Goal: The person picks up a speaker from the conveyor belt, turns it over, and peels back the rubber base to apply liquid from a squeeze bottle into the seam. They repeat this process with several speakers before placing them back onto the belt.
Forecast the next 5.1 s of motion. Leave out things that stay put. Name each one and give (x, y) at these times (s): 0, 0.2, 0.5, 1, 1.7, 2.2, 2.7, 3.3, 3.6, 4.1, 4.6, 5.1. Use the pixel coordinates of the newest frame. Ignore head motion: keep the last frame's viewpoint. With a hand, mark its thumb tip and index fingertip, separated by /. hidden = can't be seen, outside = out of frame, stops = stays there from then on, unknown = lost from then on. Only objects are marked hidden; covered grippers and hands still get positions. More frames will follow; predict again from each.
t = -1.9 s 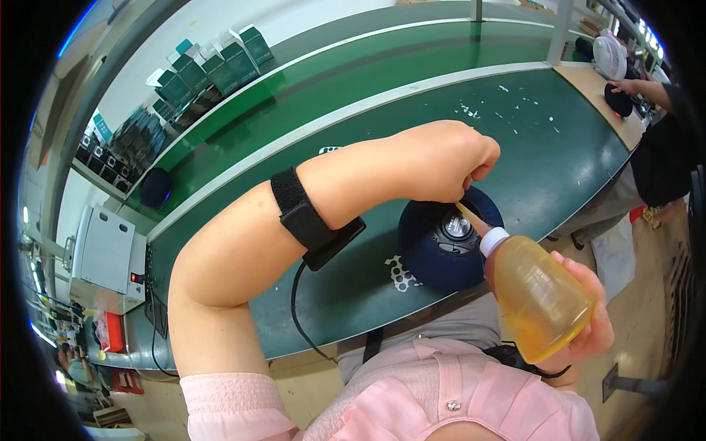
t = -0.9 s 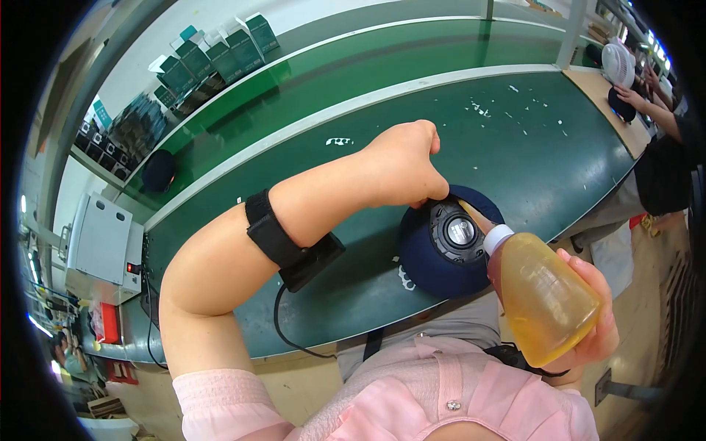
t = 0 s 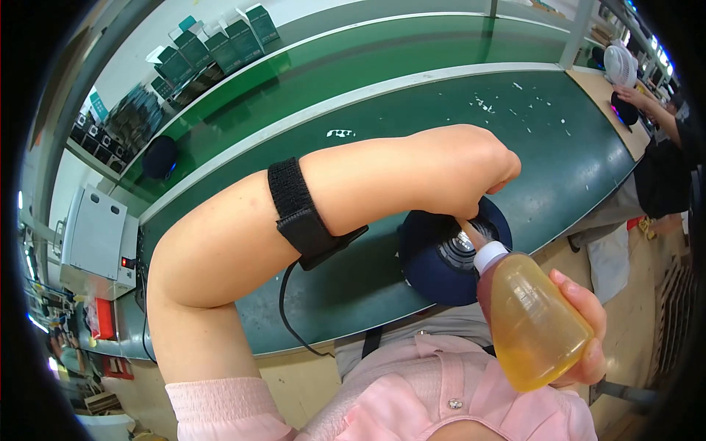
squeeze bottle of amber glue: (529, 318) (532, 315) (531, 316) (531, 313) (533, 313) (557, 305) (568, 247) (573, 251) (576, 238) (670, 174) (648, 305) (604, 283)
round navy fabric speaker: (455, 249) (455, 248) (457, 241) (459, 239) (458, 240) (459, 240) (459, 241) (460, 242) (459, 247) (459, 247) (468, 230) (533, 98)
left hand: (471, 208)/(484, 187) (469, 196)/(489, 175) (447, 179)/(453, 149) (442, 177)/(441, 147) (440, 176)/(440, 148) (442, 178)/(440, 152) (442, 181)/(442, 153) (451, 181)/(447, 152) (525, 172)/(498, 138) (337, 327)/(244, 239) (442, 281)/(444, 190) (541, 119)/(523, 78)
right hand: (521, 349)/(605, 347) (516, 333)/(601, 336) (518, 339)/(601, 340) (556, 356)/(604, 321) (557, 363)/(583, 293) (543, 326)/(629, 308) (571, 283)/(629, 224) (579, 280)/(619, 226) (598, 261)/(595, 227) (672, 196)/(659, 162) (646, 315)/(643, 293) (610, 292)/(598, 278)

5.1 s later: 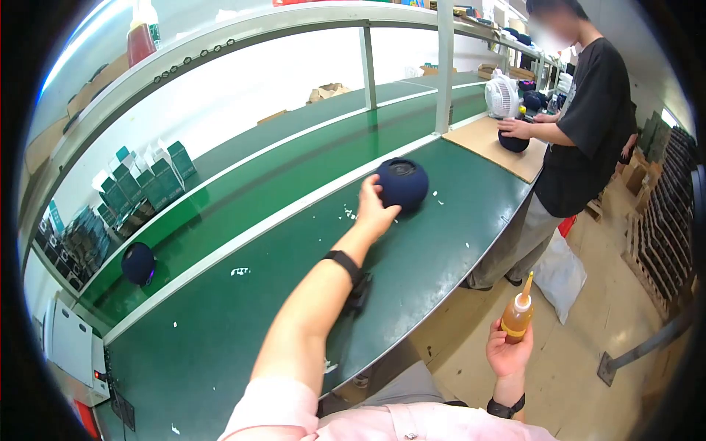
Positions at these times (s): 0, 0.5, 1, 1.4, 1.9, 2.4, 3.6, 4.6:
squeeze bottle of amber glue: (516, 316) (472, 271) (437, 255) (430, 258) (427, 259) (429, 261) (427, 265) (345, 293)
round navy fabric speaker: (400, 185) (429, 159) stops
round navy fabric speaker: (139, 263) (139, 263) (135, 258) (146, 251) (187, 262) (250, 301) (253, 315) (252, 316)
left hand: (399, 208)/(376, 177) (248, 228)/(236, 217) (151, 263)/(134, 251) (151, 265)/(140, 249) (185, 279)/(172, 262) (268, 323)/(255, 301) (254, 282)/(246, 272) (255, 285)/(241, 271)
right hand: (529, 319)/(506, 316) (481, 272)/(453, 266) (446, 259)/(416, 253) (450, 255)/(419, 253) (447, 257)/(422, 252) (451, 260)/(420, 257) (448, 279)/(435, 255) (340, 315)/(384, 260)

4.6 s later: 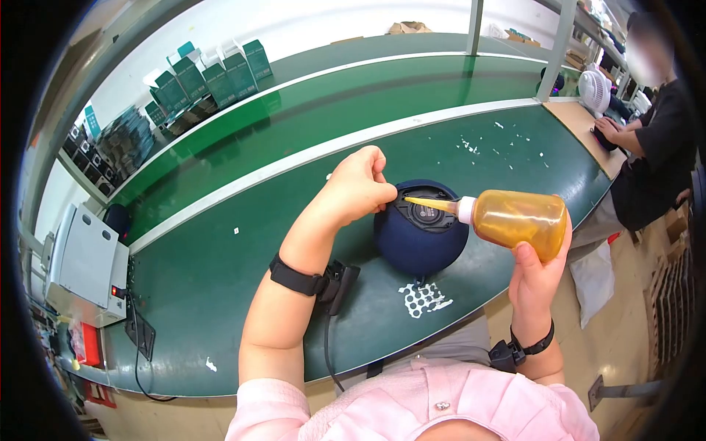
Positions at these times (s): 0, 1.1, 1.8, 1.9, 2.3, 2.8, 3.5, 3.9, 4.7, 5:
squeeze bottle of amber glue: (516, 222) (490, 270) (524, 228) (530, 228) (526, 223) (595, 231) (557, 225) (543, 228) (494, 304) (505, 301)
round navy fabric speaker: (420, 228) (428, 227) (431, 228) (431, 229) (437, 231) (438, 231) (443, 244) stops
left hand: (390, 192)/(376, 172) (401, 197)/(386, 178) (403, 198)/(388, 179) (403, 199)/(388, 179) (398, 164)/(384, 151) (450, 185)/(457, 173) (422, 188)/(426, 163) (415, 197)/(411, 173) stops
right hand: (517, 243)/(555, 199) (471, 295)/(540, 261) (523, 245)/(559, 214) (535, 243)/(559, 216) (549, 226)/(529, 214) (600, 245)/(582, 224) (582, 238)/(560, 219) (563, 241)/(568, 211) (524, 320)/(519, 279) (534, 323)/(533, 271)

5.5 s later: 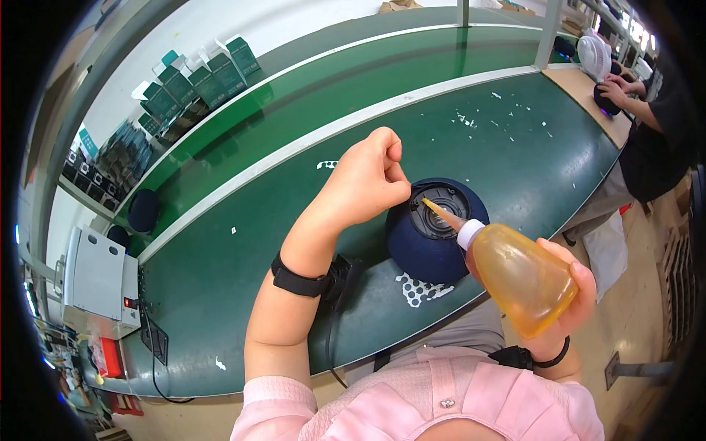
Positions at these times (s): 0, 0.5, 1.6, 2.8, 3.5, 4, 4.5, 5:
squeeze bottle of amber glue: (518, 276) (531, 272) (517, 282) (535, 280) (528, 285) (526, 285) (509, 276) (508, 277)
round navy fabric speaker: (437, 230) (439, 232) (447, 235) (452, 232) (452, 233) (449, 228) stops
left hand: (399, 184)/(389, 161) (408, 185)/(396, 163) (431, 177)/(435, 150) (415, 196)/(405, 166) (458, 182)/(471, 170) (437, 170)/(440, 143) (424, 183)/(417, 154) (424, 180)/(413, 150)
right hand: (496, 305)/(573, 262) (506, 298)/(588, 259) (492, 313)/(568, 279) (514, 303)/(594, 272) (502, 309)/(585, 278) (507, 311)/(584, 277) (499, 303)/(550, 272) (503, 301)/(553, 286)

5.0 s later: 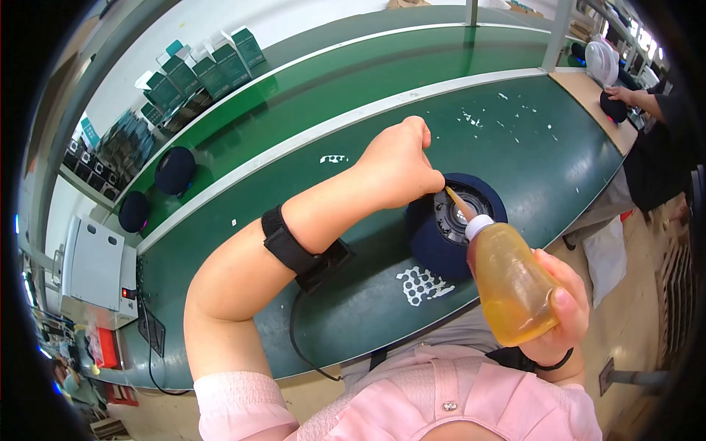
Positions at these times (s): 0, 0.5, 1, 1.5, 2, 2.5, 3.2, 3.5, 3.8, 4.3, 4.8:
squeeze bottle of amber glue: (511, 280) (517, 279) (542, 249) (558, 229) (544, 220) (636, 245) (611, 247) (602, 237) (602, 241) (599, 243) (597, 242)
left hand: (429, 178)/(419, 147) (428, 178)/(417, 147) (428, 180)/(419, 149) (427, 179)/(419, 150) (427, 181)/(421, 149) (384, 200)/(372, 178) (114, 276)/(111, 265) (160, 273)/(156, 265) (351, 241)/(351, 235) (424, 221)/(427, 212) (419, 226)/(425, 219)
right hand: (505, 303)/(556, 291) (502, 300)/(568, 283) (526, 282)/(596, 229) (572, 248)/(582, 216) (568, 226)/(547, 213) (637, 256)/(611, 232) (615, 257)/(589, 241) (606, 246)/(577, 233) (606, 251)/(577, 238) stops

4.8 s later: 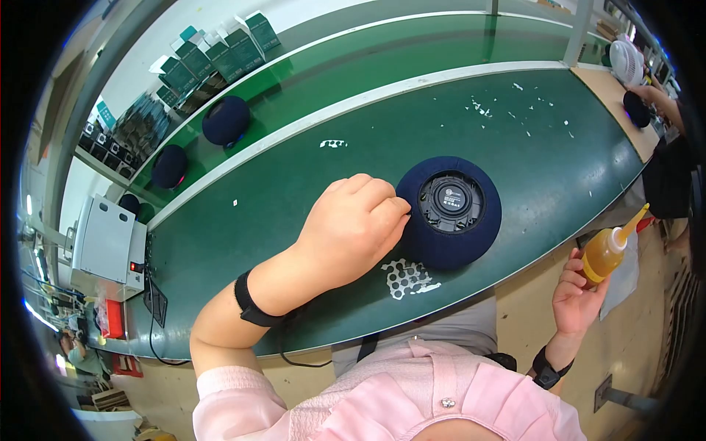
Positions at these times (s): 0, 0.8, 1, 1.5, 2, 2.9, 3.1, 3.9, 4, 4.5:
squeeze bottle of amber glue: (603, 255) (605, 257) (606, 258) (604, 255) (613, 253) (593, 224) (590, 217) (559, 202) (557, 201) (544, 198)
round navy fabric speaker: (448, 213) (448, 213) (448, 213) (451, 211) (562, 109) stops
round navy fabric speaker: (226, 121) (226, 121) (226, 121) (226, 121) (226, 121) (249, 97) (258, 96) (370, 150) stops
round navy fabric speaker: (170, 166) (170, 166) (170, 166) (170, 166) (170, 166) (170, 166) (170, 166) (170, 166) (125, 140) (177, 103)
left hand: (397, 218)/(403, 211) (398, 211)/(405, 204) (385, 160)/(386, 151) (395, 257)/(376, 210) (527, 117)/(511, 91) (267, 100)/(227, 91) (270, 98)/(236, 88) (211, 124)/(179, 122) (203, 126)/(172, 137) (202, 128)/(175, 134)
right hand: (607, 266)/(577, 247) (609, 268)/(580, 250) (609, 269)/(581, 251) (611, 266)/(585, 247) (619, 266)/(596, 246) (603, 235)/(574, 212) (598, 229)/(567, 207) (571, 210)/(535, 193) (570, 209)/(535, 192) (565, 204)/(536, 188)

